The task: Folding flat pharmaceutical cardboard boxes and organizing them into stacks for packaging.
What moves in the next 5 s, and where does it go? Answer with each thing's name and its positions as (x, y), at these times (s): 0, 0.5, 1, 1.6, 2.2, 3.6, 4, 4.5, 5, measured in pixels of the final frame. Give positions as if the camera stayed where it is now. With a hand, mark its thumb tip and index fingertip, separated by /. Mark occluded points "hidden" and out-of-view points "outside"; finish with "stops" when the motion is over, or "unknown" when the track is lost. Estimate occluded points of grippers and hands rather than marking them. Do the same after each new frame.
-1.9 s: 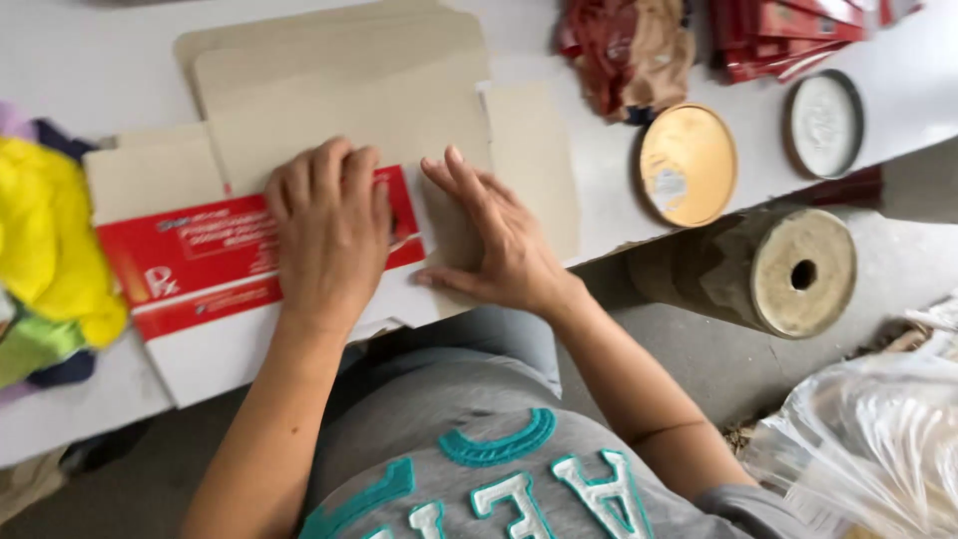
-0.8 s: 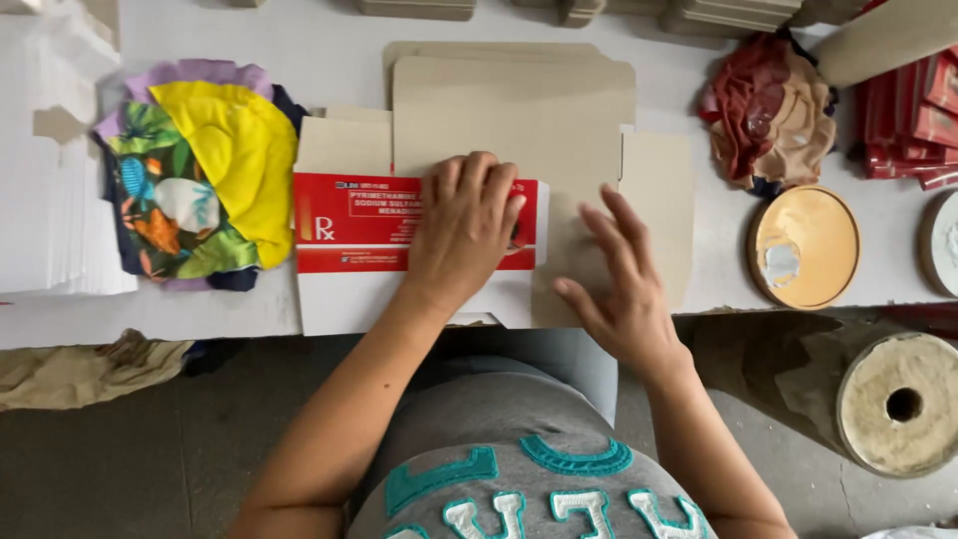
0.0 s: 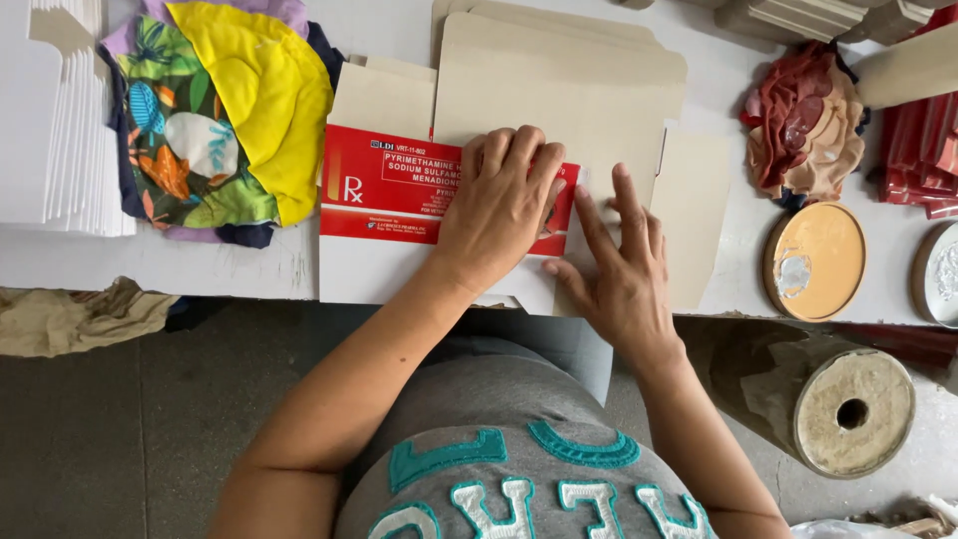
left hand: (562, 182)/(554, 152) (563, 184)/(552, 157) (563, 180)/(553, 152) (562, 182)/(552, 154) (562, 184)/(553, 154) (552, 183)/(554, 163) (541, 186)/(538, 171) (561, 191)/(546, 152) (567, 223)/(585, 157)
right hand: (541, 266)/(579, 190) (541, 320)/(574, 247) (537, 301)/(578, 218) (550, 268)/(582, 198) (542, 285)/(577, 221) (607, 237)/(646, 167) (563, 230)/(600, 160) (520, 284)/(596, 150) (586, 216)/(624, 147)

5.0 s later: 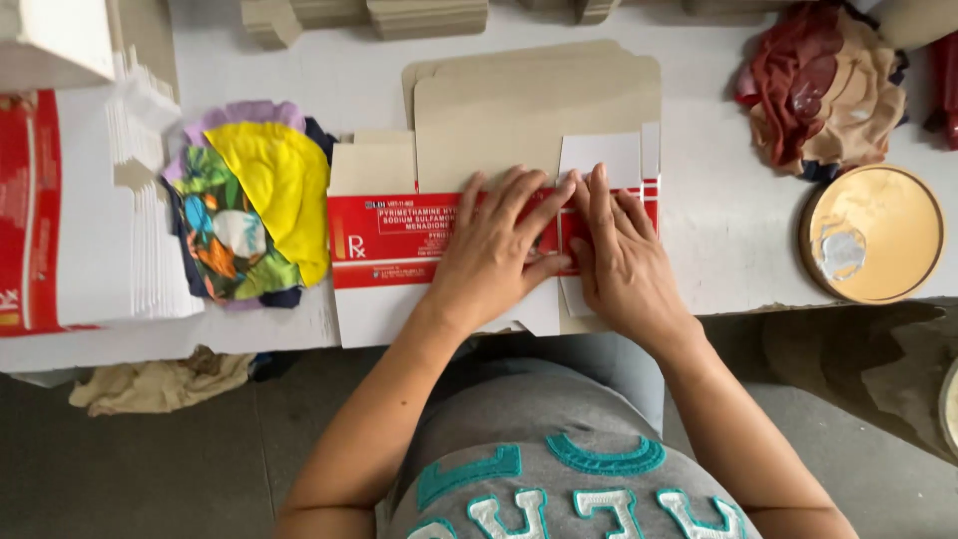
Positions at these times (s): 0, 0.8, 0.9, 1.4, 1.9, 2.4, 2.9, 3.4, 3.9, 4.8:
red and white flat medicine carton: hidden outside (551, 1) (513, 186) (526, 180) (510, 192) (498, 188) (508, 190) (518, 197) (515, 197)
left hand: (564, 243)/(568, 178) (585, 277)/(565, 176) (579, 272)/(558, 176) (340, 168)/(336, 132) (456, 220)/(423, 177) (526, 194)/(524, 164) (524, 194)/(505, 180) (537, 191)/(519, 170) (543, 199)/(530, 180) (543, 202)/(528, 183)
right hand: (580, 233)/(598, 164) (622, 27)/outside (636, 143)/(622, 53) (563, 252)/(602, 180) (543, 286)/(581, 184) (557, 303)/(610, 208) (798, 274)/(835, 244) (788, 274)/(800, 258) (553, 266)/(576, 194) (549, 315)/(571, 241)

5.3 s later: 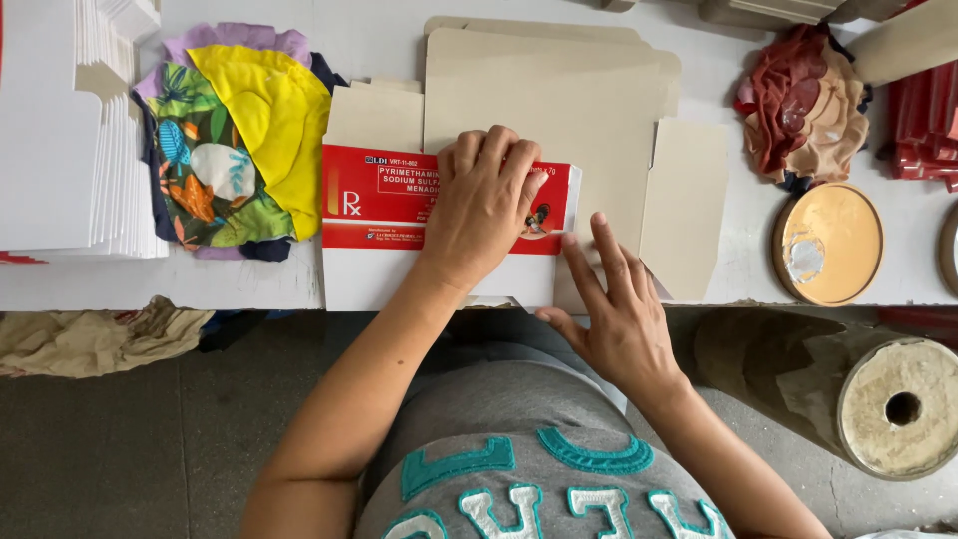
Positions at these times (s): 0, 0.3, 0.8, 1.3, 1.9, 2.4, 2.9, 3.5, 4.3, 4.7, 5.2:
red and white flat medicine carton: (516, 171) (515, 169) (516, 169) (514, 166) (518, 171) (511, 164) (506, 163) (507, 156) (505, 151) (511, 156) (521, 170)
left hand: (544, 173)/(530, 155) (543, 174)/(530, 155) (544, 173)/(531, 155) (542, 173)/(527, 155) (541, 170)/(531, 155) (536, 167)/(535, 155) (553, 175)/(537, 152) (568, 187)/(537, 145) (561, 174)/(533, 144) (578, 213)/(575, 124) (568, 274)/(546, 256)
right hand: (536, 316)/(570, 233) (539, 317)/(571, 239) (544, 303)/(572, 227) (548, 318)/(567, 261) (667, 251)/(735, 204) (582, 217)/(612, 151) (567, 219)/(616, 146) (529, 278)/(611, 143) (531, 287)/(606, 143) (551, 317)/(616, 144) (600, 215)/(627, 140)

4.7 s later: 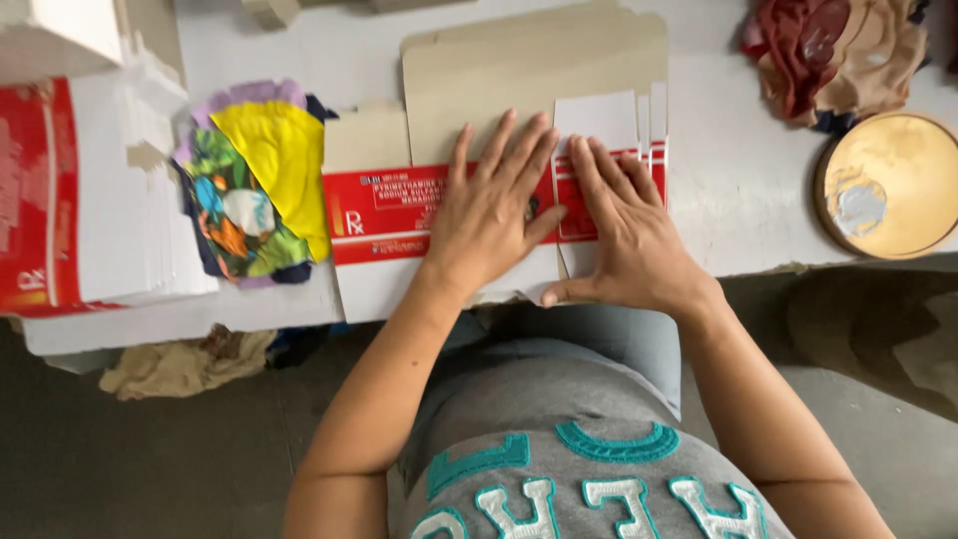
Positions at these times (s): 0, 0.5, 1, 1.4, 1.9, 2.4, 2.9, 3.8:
red and white flat medicine carton: hidden hidden outside outside (530, 177) (519, 159) (525, 158) (482, 173)
left hand: (569, 215)/(553, 130) (570, 277)/(550, 261) (575, 249)/(556, 155) (572, 261)/(550, 153) (434, 202)/(411, 136) (359, 170)/(353, 136) (461, 207)/(426, 155) (505, 168)/(484, 155)
right hand: (548, 321)/(586, 145) (590, 215)/(598, 139) (608, 17)/outside outside (588, 263)/(603, 190) (586, 235)/(599, 174) (547, 273)/(585, 172) (804, 249)/(844, 192)

